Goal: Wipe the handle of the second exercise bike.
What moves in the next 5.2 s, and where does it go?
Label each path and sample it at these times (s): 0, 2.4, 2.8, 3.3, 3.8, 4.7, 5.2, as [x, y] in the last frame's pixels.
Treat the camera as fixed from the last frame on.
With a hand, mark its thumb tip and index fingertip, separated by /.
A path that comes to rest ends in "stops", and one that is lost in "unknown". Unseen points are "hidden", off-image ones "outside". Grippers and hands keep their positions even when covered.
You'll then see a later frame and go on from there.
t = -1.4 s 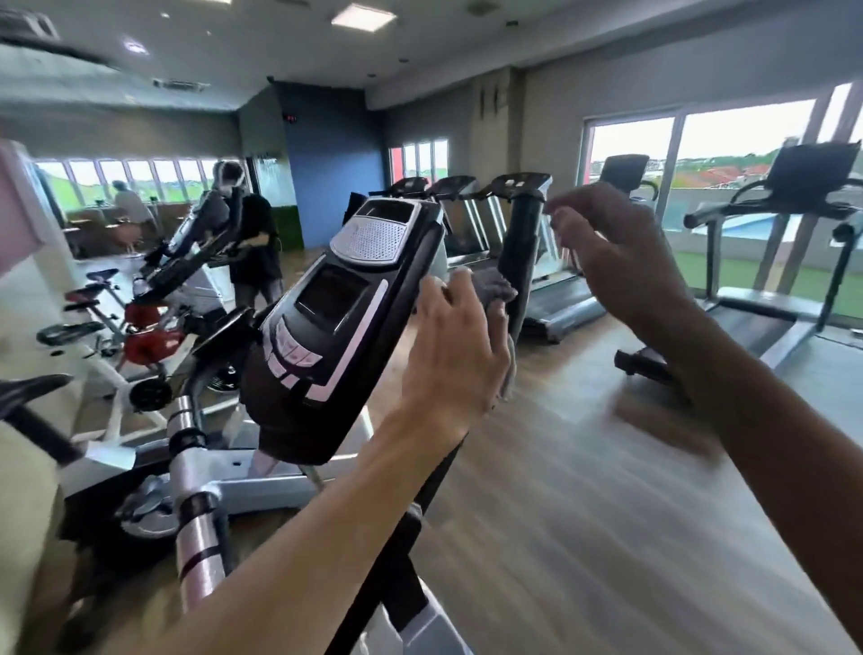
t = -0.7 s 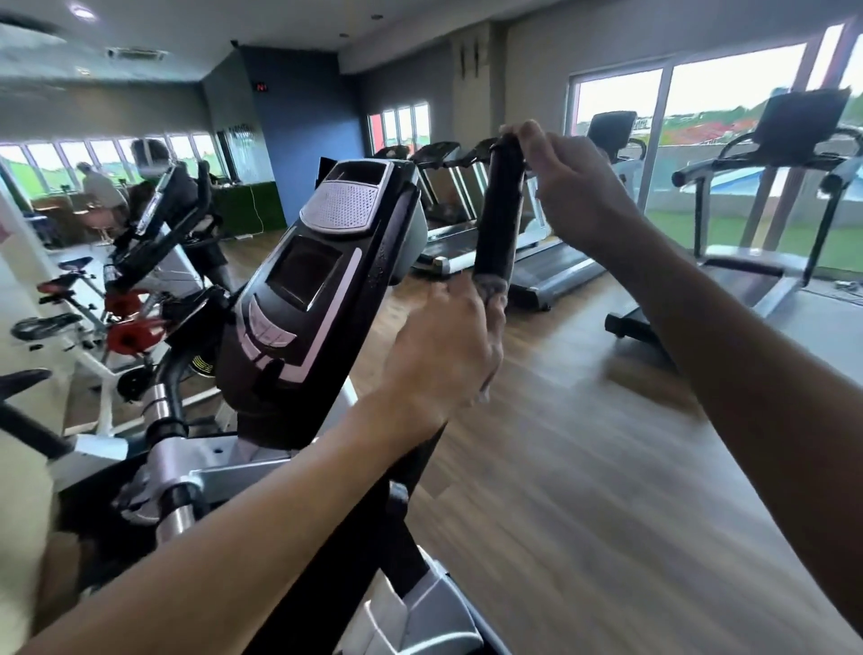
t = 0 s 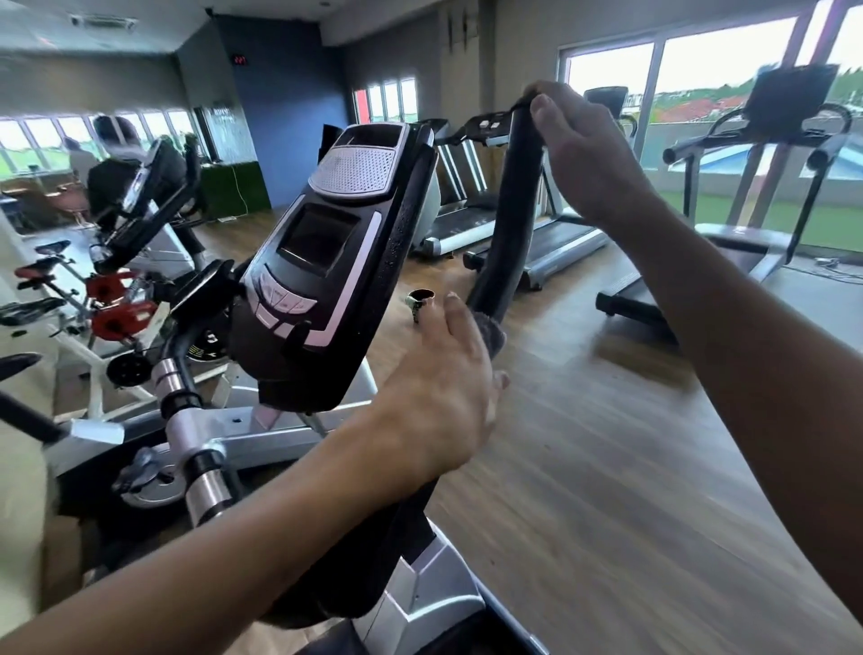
grey cleaning cloth: [485, 338] [513, 218] [500, 250] [512, 198] [514, 155] [513, 222] [511, 235]
left hand: [498, 360]/[449, 296] [541, 176]/[506, 172] [526, 219]/[516, 167] [515, 197]/[534, 160] [498, 170]/[563, 120] [528, 210]/[542, 168] [525, 233]/[534, 193]
right hand: [541, 106]/[518, 125] [581, 65]/[534, 112] [564, 74]/[516, 116] [556, 74]/[511, 104] [573, 76]/[540, 101] [572, 87]/[534, 126] [558, 93]/[513, 91]

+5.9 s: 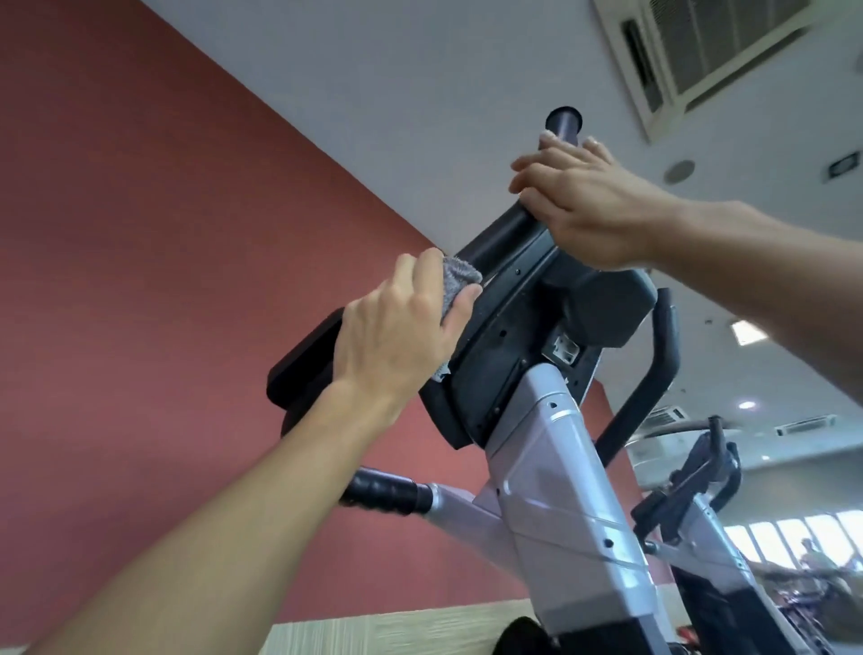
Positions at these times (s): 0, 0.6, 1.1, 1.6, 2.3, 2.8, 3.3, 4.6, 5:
grey cleaning cloth: [454, 288] [468, 274] [476, 269] [403, 335] [415, 315] [472, 346] [479, 347] [364, 318] [349, 345]
left hand: [475, 279]/[432, 269] [478, 277]/[435, 266] [484, 278]/[437, 240] [413, 330]/[363, 286] [415, 309]/[383, 293] [478, 244]/[446, 276] [471, 229]/[449, 268] [406, 273]/[393, 310] [393, 308]/[414, 323]
right hand: [528, 183]/[517, 194] [499, 202]/[505, 233] [490, 208]/[510, 242] [488, 210]/[497, 241] [484, 212]/[504, 244] [496, 206]/[513, 239] [494, 211]/[505, 241] [458, 234]/[479, 245] [428, 261]/[457, 282]

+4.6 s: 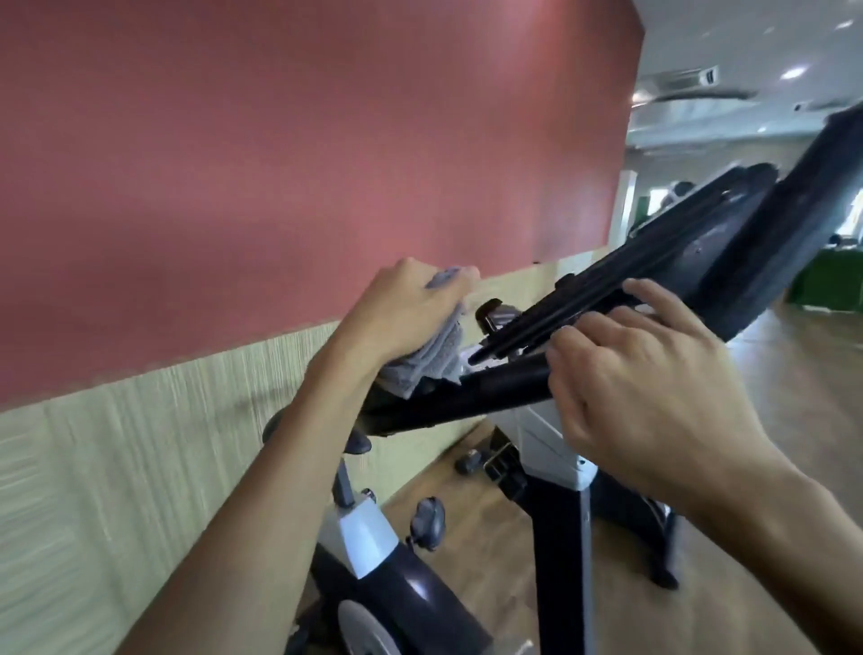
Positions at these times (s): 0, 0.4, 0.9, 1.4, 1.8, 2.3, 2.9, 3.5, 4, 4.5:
grey cleaning cloth: [430, 351] [418, 390] [389, 413] [415, 432] [364, 391] [374, 402] [357, 415] [379, 405] [400, 399] [413, 390]
left hand: [480, 272]/[459, 327] [461, 329]/[482, 343] [438, 354]/[478, 348] [466, 353]/[502, 367] [368, 367]/[438, 343] [377, 360]/[438, 363] [375, 381]/[397, 403] [410, 361]/[417, 385] [422, 359]/[434, 386] [434, 355]/[443, 380]
right hand: [574, 340]/[594, 374] [521, 337]/[549, 379] [508, 336]/[533, 374] [529, 336]/[516, 381] [537, 345]/[549, 343] [515, 360]/[557, 357] [438, 351]/[486, 370] [433, 356]/[488, 341] [407, 356]/[455, 333] [397, 362]/[438, 350]

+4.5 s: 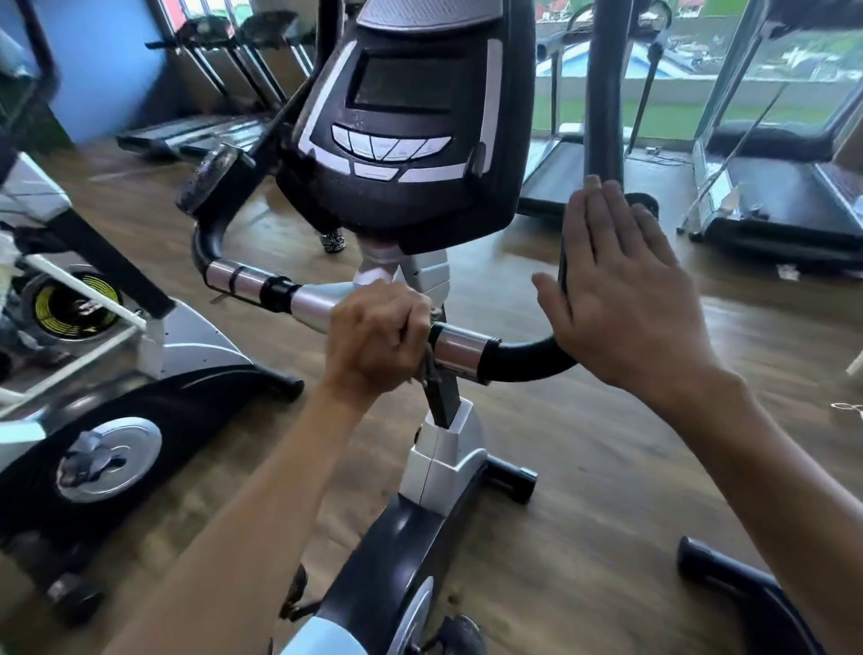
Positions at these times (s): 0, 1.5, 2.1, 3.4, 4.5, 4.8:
grey cleaning cloth: [425, 358] [366, 282] [381, 303] [557, 338] [485, 373] [524, 387]
left hand: [416, 294]/[420, 313] [342, 288]/[338, 302] [360, 305]/[381, 293] [535, 331]/[519, 346] [474, 314]/[467, 322] [519, 334]/[509, 336]
right hand: [546, 269]/[589, 195] [386, 325]/[411, 334] [385, 326]/[408, 329] [599, 260]/[615, 202] [605, 263]/[617, 207] [603, 271]/[615, 215]

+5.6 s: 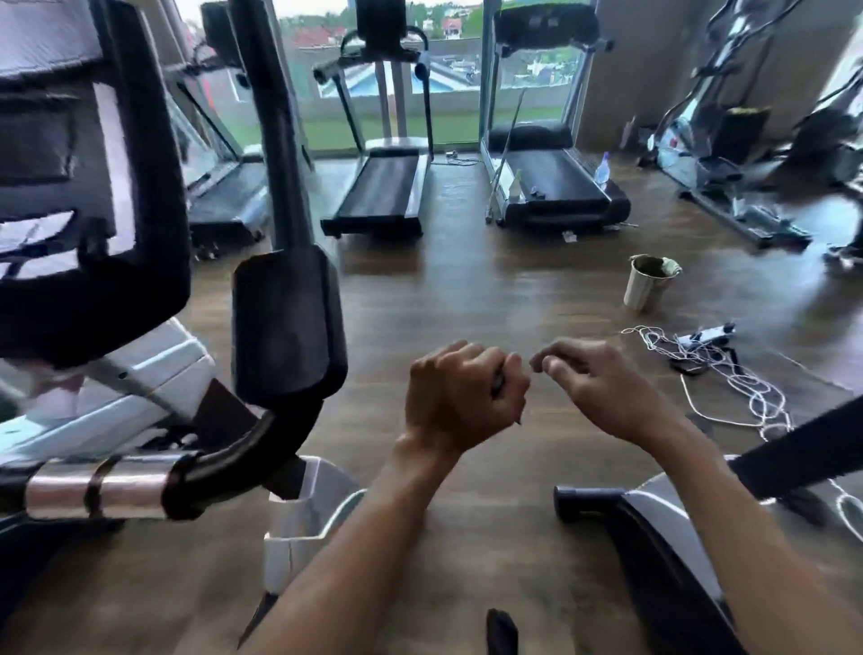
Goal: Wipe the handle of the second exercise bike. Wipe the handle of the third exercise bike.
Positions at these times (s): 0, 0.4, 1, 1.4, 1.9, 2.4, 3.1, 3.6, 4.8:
grey cleaning cloth: [500, 385] [502, 289] [402, 226] [309, 198] [167, 201] outside outside outside outside
left hand: [506, 354]/[486, 391] [491, 258]/[479, 281] [390, 206]/[387, 224] [294, 183]/[294, 198] [117, 199]/[131, 215] outside outside outside [4, 187]/[12, 202]
right hand: [543, 361]/[529, 369] [526, 298]/[526, 311] [412, 215]/[418, 223] [315, 187]/[318, 195] [143, 209]/[148, 213] outside outside outside outside

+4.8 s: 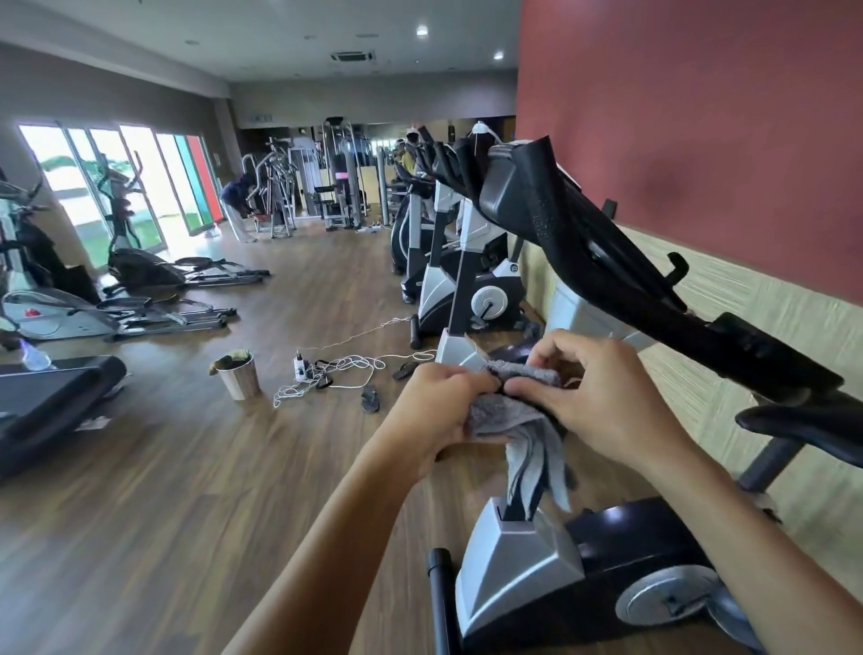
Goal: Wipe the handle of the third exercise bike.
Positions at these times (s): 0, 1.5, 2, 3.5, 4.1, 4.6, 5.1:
grey cleaning cloth: [519, 423] [603, 341] [539, 189] [538, 224] [671, 337] [701, 342] [655, 329]
left hand: [493, 388]/[500, 398] [578, 330]/[576, 316] [525, 90]/[534, 121] [590, 97]/[586, 146] [590, 235]/[549, 242] [613, 236]/[580, 253] [609, 219]/[565, 226]
right hand: [504, 389]/[529, 378] [620, 318]/[619, 285] [524, 156]/[566, 152] [565, 163]/[568, 147] [676, 285]/[666, 315] [702, 302]/[662, 304] [665, 275]/[655, 324]

